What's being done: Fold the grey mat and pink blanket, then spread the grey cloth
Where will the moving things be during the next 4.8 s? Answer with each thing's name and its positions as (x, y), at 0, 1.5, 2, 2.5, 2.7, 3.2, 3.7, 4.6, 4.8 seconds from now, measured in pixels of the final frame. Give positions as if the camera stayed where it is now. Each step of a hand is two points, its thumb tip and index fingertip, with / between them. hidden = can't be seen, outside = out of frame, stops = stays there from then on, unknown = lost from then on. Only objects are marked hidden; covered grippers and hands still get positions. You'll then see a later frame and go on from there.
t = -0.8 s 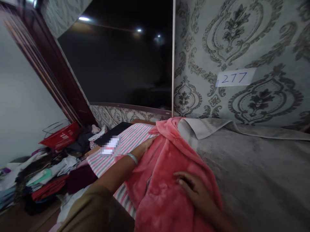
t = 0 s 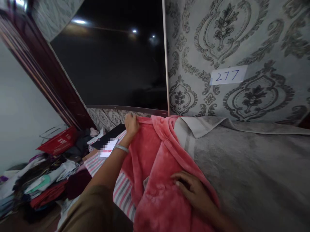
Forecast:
pink fleece blanket: (160, 164) hidden (162, 162) (159, 164) (157, 164) (155, 164) (155, 166) (154, 169) (155, 169)

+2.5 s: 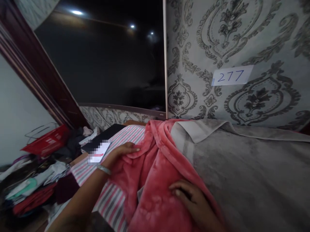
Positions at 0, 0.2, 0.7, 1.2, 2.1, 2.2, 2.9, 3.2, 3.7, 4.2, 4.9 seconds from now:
pink fleece blanket: (155, 171) (153, 171) (150, 172) (150, 176) (149, 185) (149, 185) (154, 200) (153, 200) (122, 195) (127, 181) (138, 175)
left hand: (139, 147)/(134, 147) (123, 143)/(121, 147) (110, 160)/(106, 165) unknown
right hand: (174, 190)/(169, 191) (173, 192)/(168, 192) (157, 224)/(150, 201) outside outside outside (242, 227)/(229, 205) outside/(229, 216) outside/(229, 218) outside/(230, 221) (240, 231)/(228, 222)

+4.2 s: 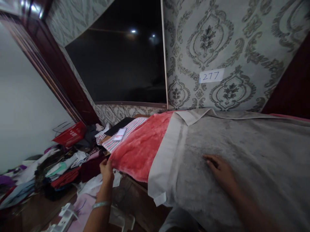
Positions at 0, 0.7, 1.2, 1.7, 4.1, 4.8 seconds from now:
pink fleece blanket: (141, 147) (148, 147) (147, 148) (147, 147) hidden (141, 143)
left hand: (122, 153)/(119, 151) (146, 123)/(146, 124) (157, 128)/(156, 129) (157, 121)/(153, 123) unknown

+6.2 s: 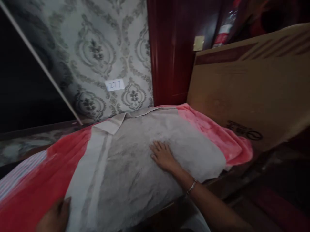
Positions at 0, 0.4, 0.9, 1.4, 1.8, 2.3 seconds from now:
pink fleece blanket: (46, 177) (46, 177) (228, 126) (239, 127) (229, 124) (53, 172)
right hand: (152, 155)/(150, 146) (160, 154)/(157, 144) (240, 137)/(240, 133) (253, 136)/(256, 134) (231, 132)/(232, 125) (201, 133)/(200, 128)

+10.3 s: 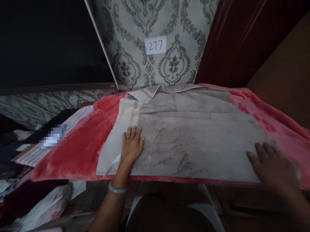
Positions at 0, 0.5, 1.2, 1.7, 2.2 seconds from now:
grey towel-like cloth: (184, 134) (184, 134) (177, 139) (186, 136) (191, 138)
left hand: (142, 138)/(140, 129) (147, 146)/(144, 135) (111, 162)/(115, 160) (120, 139)/(125, 134) (126, 133)/(127, 126)

